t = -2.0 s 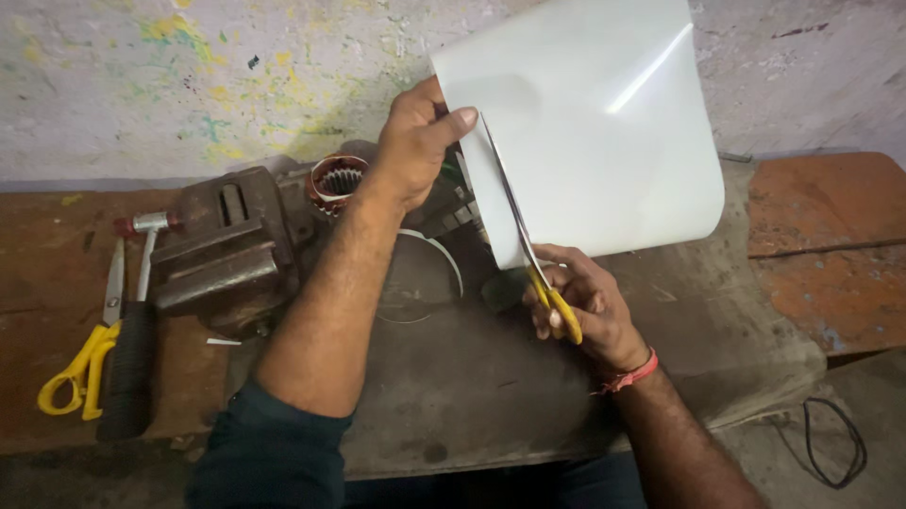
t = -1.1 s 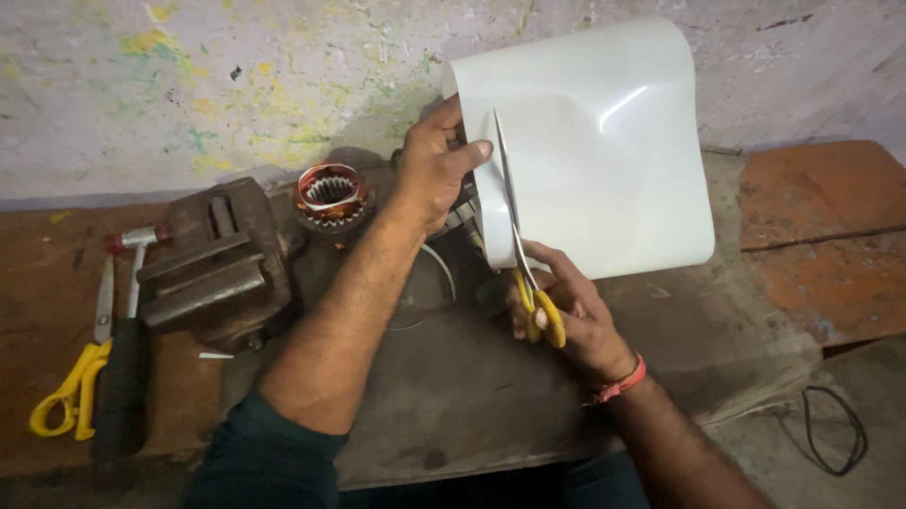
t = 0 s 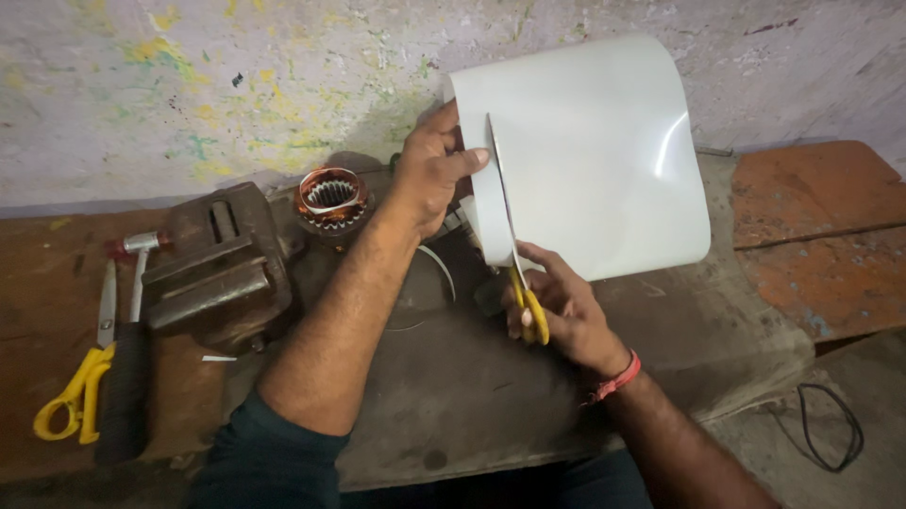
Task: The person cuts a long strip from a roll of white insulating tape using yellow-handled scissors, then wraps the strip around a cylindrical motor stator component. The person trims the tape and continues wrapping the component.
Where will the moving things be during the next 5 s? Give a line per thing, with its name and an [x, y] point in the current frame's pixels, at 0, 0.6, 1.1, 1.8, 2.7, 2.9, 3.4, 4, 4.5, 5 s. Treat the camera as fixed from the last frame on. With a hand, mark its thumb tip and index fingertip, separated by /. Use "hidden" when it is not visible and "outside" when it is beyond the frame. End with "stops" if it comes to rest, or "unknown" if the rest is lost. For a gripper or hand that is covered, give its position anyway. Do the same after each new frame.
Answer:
white insulating sheet roll: [592, 158] [596, 168] [590, 159] [588, 132] [594, 146] [593, 146] [589, 141] [594, 155] stops
left hand: [485, 159]/[486, 96] [494, 169]/[499, 107] [484, 137]/[491, 113] [461, 102]/[481, 81] [489, 144]/[502, 90] [488, 145]/[500, 84] [485, 144]/[495, 83] [497, 170]/[515, 137] [489, 141]/[491, 91] [492, 155]/[501, 102]
right hand: [520, 312]/[512, 244] [521, 296]/[513, 225] [510, 310]/[511, 239] [519, 314]/[514, 247] [530, 306]/[520, 237] stops

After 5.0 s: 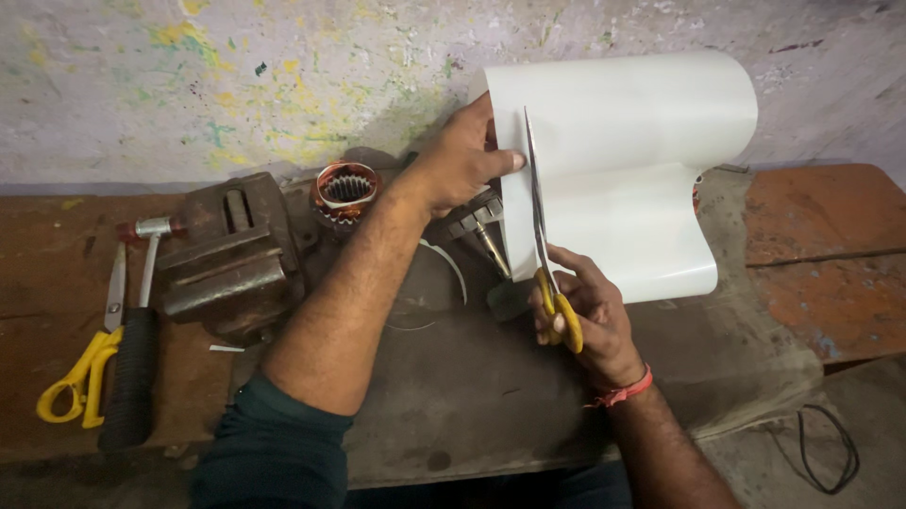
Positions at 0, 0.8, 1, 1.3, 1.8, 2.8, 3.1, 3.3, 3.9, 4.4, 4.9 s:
white insulating sheet roll: [623, 170] [614, 168] [611, 169] [605, 154] [613, 165] [613, 172] [609, 158] [609, 157] [618, 168] [612, 159] [605, 161]
left hand: [520, 162]/[532, 109] [529, 186]/[540, 121] [521, 175]/[523, 129] [493, 124]/[499, 67] [526, 150]/[534, 93] [537, 155]/[541, 109] [507, 128]/[513, 74] [506, 131]/[515, 74] [533, 159]/[539, 100] [521, 130]/[523, 72] [518, 135]/[521, 74]

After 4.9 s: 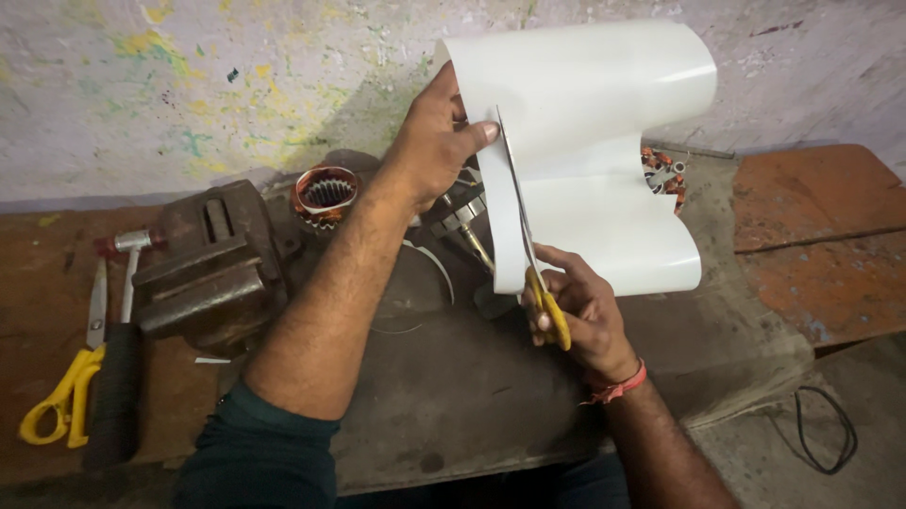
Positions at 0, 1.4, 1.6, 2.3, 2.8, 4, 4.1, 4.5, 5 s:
yellow-handled scissors: [535, 276] [538, 274] [537, 275] [548, 276] stops
long white insulating strip: [507, 230] [510, 237] [513, 239] [521, 246] [515, 242] [514, 251] [516, 257] [526, 269] [521, 264]
left hand: [493, 131]/[493, 67] [495, 131]/[493, 61] [502, 137]/[502, 70] [502, 132]/[508, 75] [502, 135]/[506, 69] [497, 127]/[499, 63] [507, 147]/[509, 86] [522, 151]/[524, 91] [495, 128]/[484, 48]

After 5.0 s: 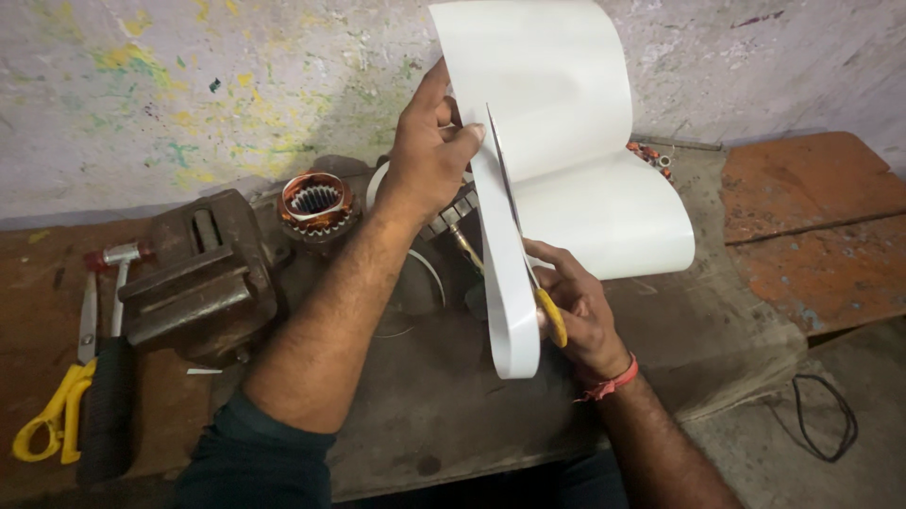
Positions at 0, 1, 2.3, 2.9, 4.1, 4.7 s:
white insulating sheet roll: [569, 148] [591, 156] [594, 173] [584, 173] [580, 176] [554, 160]
yellow-handled scissors: [532, 277] [544, 270] [536, 263] [527, 263] [527, 263] [506, 283]
long white insulating strip: [505, 266] [524, 274] [512, 269] [504, 270] [501, 272] [418, 272]
left hand: [474, 131]/[459, 51] [512, 167]/[499, 84] [505, 158]/[500, 92] [496, 161]/[494, 102] [488, 169]/[487, 109] [420, 131]/[426, 80]
right hand: [536, 316]/[522, 243] [538, 305]/[536, 234] [538, 308]/[532, 237] [526, 304]/[524, 238] [529, 302]/[522, 242] [516, 327]/[511, 268]

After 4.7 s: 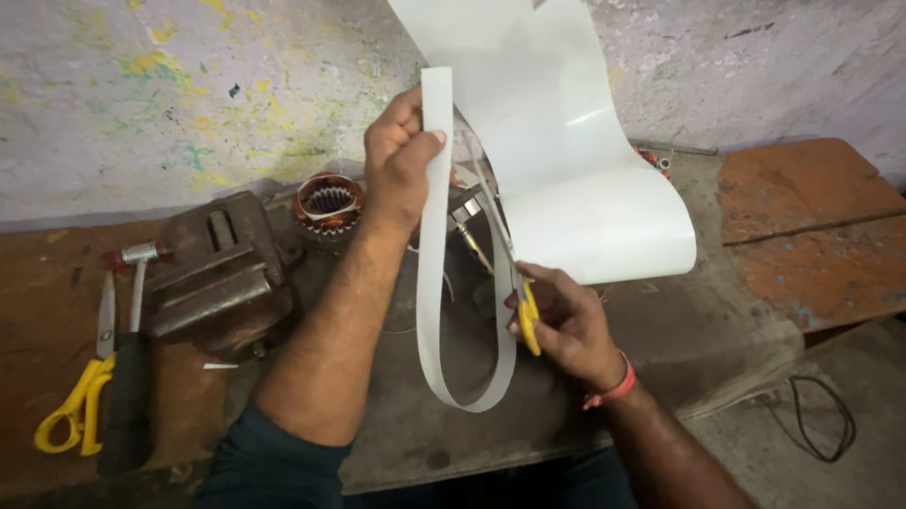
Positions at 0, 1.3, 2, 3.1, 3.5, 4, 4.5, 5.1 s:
white insulating sheet roll: [559, 148] [559, 148] [559, 148] [683, 61] [714, 109] [745, 151] [739, 237] [754, 240]
yellow-handled scissors: [515, 280] [479, 327] [454, 325] stops
long white insulating strip: [430, 269] [355, 283] [427, 300] [428, 287] [430, 283] [438, 282] stops
left hand: [434, 133]/[441, 84] [418, 160]/[448, 116] [477, 193]/[494, 164] [487, 203]/[511, 170] [484, 203]/[504, 176] [483, 194]/[503, 161] stops
right hand: [525, 323]/[520, 266] [502, 382]/[495, 350] [553, 320]/[528, 208] [841, 58]/[857, 28] [788, 110]/[804, 89] [718, 228]/[795, 134] [728, 235]/[777, 178] [817, 247]/[816, 255]

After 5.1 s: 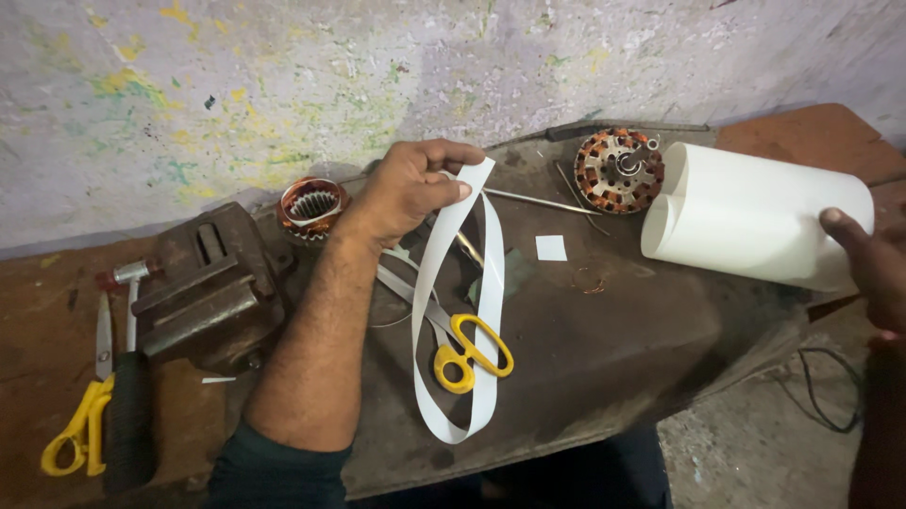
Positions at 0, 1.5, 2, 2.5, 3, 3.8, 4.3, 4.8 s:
white insulating sheet roll: [750, 215] [768, 136] [655, 152] [676, 201] [706, 250] [741, 189] [614, 88] [572, 117]
long white insulating strip: [425, 286] [420, 295] [421, 295] [431, 289] [425, 292] [428, 295] [422, 294] [444, 280]
left hand: [463, 191]/[481, 160] [463, 202]/[481, 172] [463, 199]/[481, 170] [463, 179]/[472, 152] [465, 190]/[476, 163] [468, 194]/[478, 168] [468, 194]/[480, 166] [459, 168]/[447, 104]
right hand: [818, 217]/[819, 225] [802, 80]/[821, 62] [678, 153]/[707, 104] [611, 224]/[640, 186] [753, 240]/[855, 187] [761, 224]/[809, 190] [674, 111]/[685, 54] [572, 210]/[562, 182]

